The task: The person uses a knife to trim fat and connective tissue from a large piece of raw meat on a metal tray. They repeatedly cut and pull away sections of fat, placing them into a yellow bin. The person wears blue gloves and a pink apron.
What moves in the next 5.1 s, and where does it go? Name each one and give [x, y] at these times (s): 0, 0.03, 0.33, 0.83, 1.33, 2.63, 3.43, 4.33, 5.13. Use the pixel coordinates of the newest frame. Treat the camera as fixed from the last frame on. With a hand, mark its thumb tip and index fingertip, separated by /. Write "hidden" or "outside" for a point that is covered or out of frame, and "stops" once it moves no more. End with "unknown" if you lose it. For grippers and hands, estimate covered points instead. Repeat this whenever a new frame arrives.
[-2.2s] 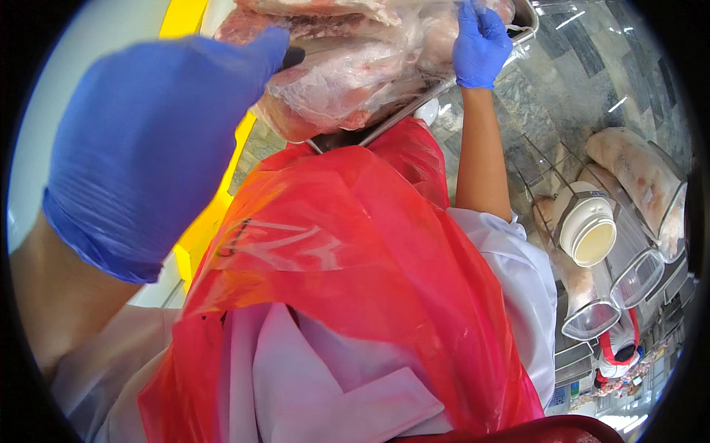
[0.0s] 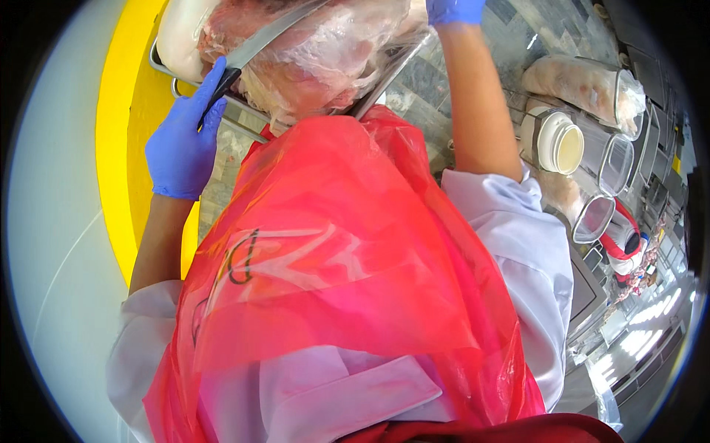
black-handled butcher knife: [246, 51] [245, 51] [239, 53] [253, 57] [247, 27] [279, 7] [262, 38] [268, 19] [223, 36]
clear plastic wrap: [372, 44] [375, 44] [369, 43] [363, 41] [372, 40] [361, 19] outside outside [404, 4]
left hand: [224, 103]/[227, 62] [219, 102]/[222, 62] [217, 105]/[217, 68] [234, 107]/[231, 71] [212, 53]/[224, 26] [247, 36]/[254, 14] [228, 96]/[237, 49] [231, 54]/[248, 19] [196, 75]/[199, 49]
right hand: outside outside outside outside outside outside outside [407, 5]/outside [415, 5]/outside

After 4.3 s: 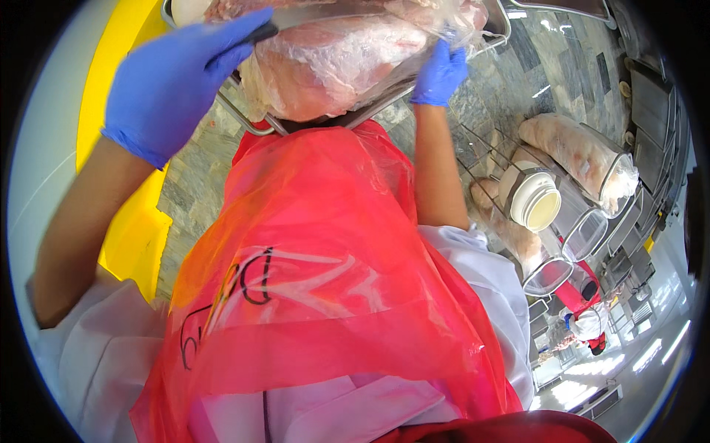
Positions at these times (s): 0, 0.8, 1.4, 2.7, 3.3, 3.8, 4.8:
black-handled butcher knife: [291, 19] [242, 12] [235, 37] [272, 0] outside [281, 2] [506, 136]
clear plastic wrap: [438, 28] [436, 39] [396, 39] [444, 49] [447, 54] [449, 52] [428, 68]
large piece of raw meat: [327, 61] [327, 61] [327, 61] [327, 61] [321, 57] [323, 59] [385, 71]
left hand: [239, 47]/[270, 11] [201, 45]/[213, 19] [203, 78]/[206, 49] [215, 12]/outside [218, 11]/outside [231, 24]/outside [449, 163]/[471, 144]
right hand: [440, 38]/[441, 27] [449, 47]/[465, 38] [405, 18]/[414, 21] [449, 56]/[444, 60] [437, 60]/[422, 46] [440, 63]/[425, 45] [480, 130]/[447, 94]

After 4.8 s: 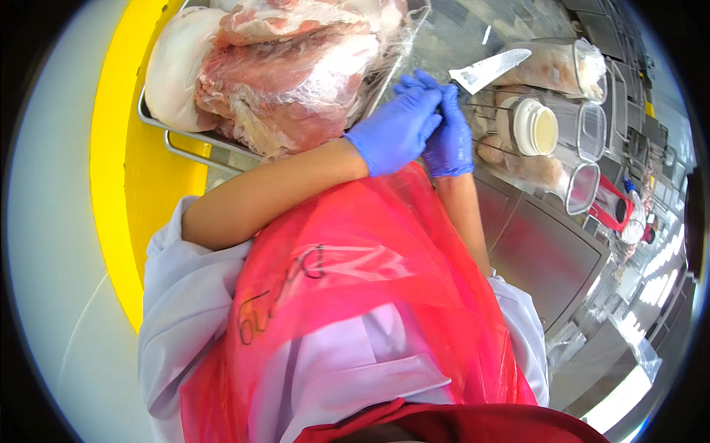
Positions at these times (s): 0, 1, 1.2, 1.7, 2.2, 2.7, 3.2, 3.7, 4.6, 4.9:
black-handled butcher knife: [472, 78] [448, 54] [451, 51] [450, 49] [453, 47] [461, 58] [465, 69] [462, 65] [462, 64] [464, 70]
clear plastic wrap: [388, 61] [351, 71] [354, 70] [377, 64] [379, 63] [370, 61] [345, 59] [337, 59] [339, 49] [401, 39]
left hand: [443, 118]/[450, 96] [324, 31]/[318, 38] [312, 36]/[308, 43] [358, 25]/[353, 33] outside [364, 29]/outside [323, 7]/[322, 4] outside/[303, 2] outside [370, 12]/[385, 4]
right hand: [451, 86]/[414, 73] [435, 61]/[420, 65] [438, 59]/[423, 62] [435, 56]/[422, 59] [440, 54]/[426, 56] [448, 62]/[435, 64] [451, 73]/[439, 74] stops

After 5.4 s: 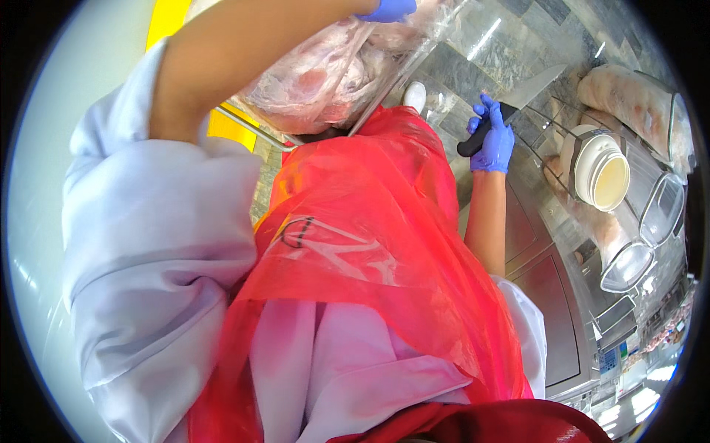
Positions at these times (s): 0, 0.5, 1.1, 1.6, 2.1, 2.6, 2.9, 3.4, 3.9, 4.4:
black-handled butcher knife: [513, 101] [507, 67] [248, 47] [237, 96] [235, 53] outside [331, 9] [346, 19] [341, 67] [352, 105]
clear plastic wrap: [361, 61] [340, 61] [340, 61] [372, 14] [398, 6] outside outside outside [404, 0] [404, 0]
left hand: [391, 15]/[387, 14] [435, 85]/[423, 83] [271, 101]/[257, 78] [239, 167]/[220, 153] [219, 117]/[204, 101] [312, 35]/[261, 24] [403, 37]/[336, 22] [411, 54]/[355, 36] [417, 109]/[359, 112] [447, 153]/[398, 169]
right hand: [493, 101]/[482, 96] [482, 65]/[468, 58] [252, 90]/[268, 74] outside outside outside outside outside outside unknown

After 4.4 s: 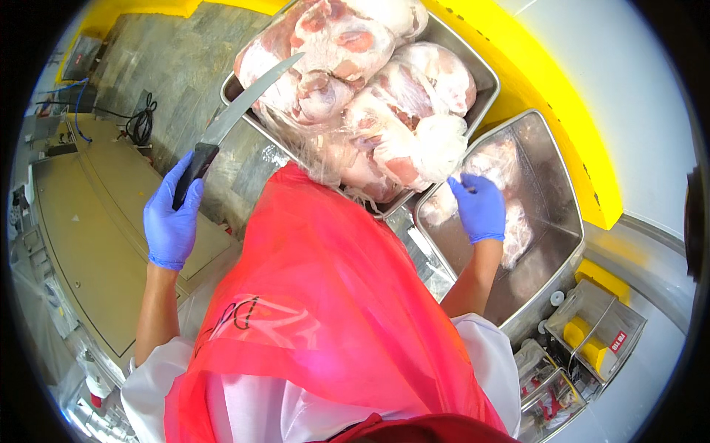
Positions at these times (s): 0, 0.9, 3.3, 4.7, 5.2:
black-handled butcher knife: [225, 122] [201, 172] [210, 6] outside outside
clear plastic wrap: [322, 157] [293, 161] [226, 16] [224, 102] [221, 102]
large piece of raw meat: [305, 72] [305, 72] [334, 85] [309, 66] [309, 66]
left hand: [197, 182]/[187, 154] [194, 212]/[190, 200] [205, 26]/[209, 31] outside outside
right hand: [450, 179]/[464, 176] [318, 195]/[322, 195] outside [240, 123]/[259, 132] [240, 116]/[256, 121]

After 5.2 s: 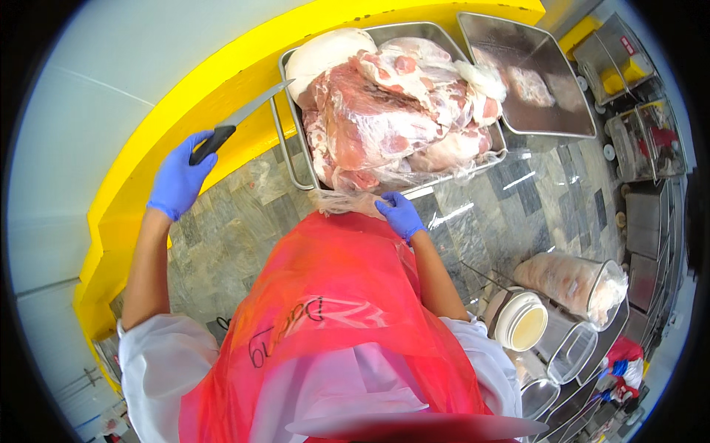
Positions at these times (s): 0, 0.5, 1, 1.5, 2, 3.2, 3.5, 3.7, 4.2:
black-handled butcher knife: [238, 117] [186, 19] [300, 33] [285, 38] stops
clear plastic wrap: [361, 202] [359, 206] [355, 210] [363, 208] [389, 234] [535, 223] [546, 239] [554, 223] [558, 200]
left hand: [211, 154]/[208, 134] [148, 22]/[155, 22] [295, 32]/[287, 32] [298, 156]/[298, 145] [356, 191]/[352, 180] [456, 178]/[448, 150] [485, 176]/[472, 152] [498, 186]/[497, 171] [439, 148]/[447, 153]
right hand: [375, 202]/[381, 198] [381, 198]/[387, 197] [369, 204]/[377, 205] [379, 204]/[394, 209] [420, 255]/[415, 260] [573, 274]/[583, 275] [619, 304]/[630, 305] [636, 314]/[647, 314] [645, 235]/[649, 237]

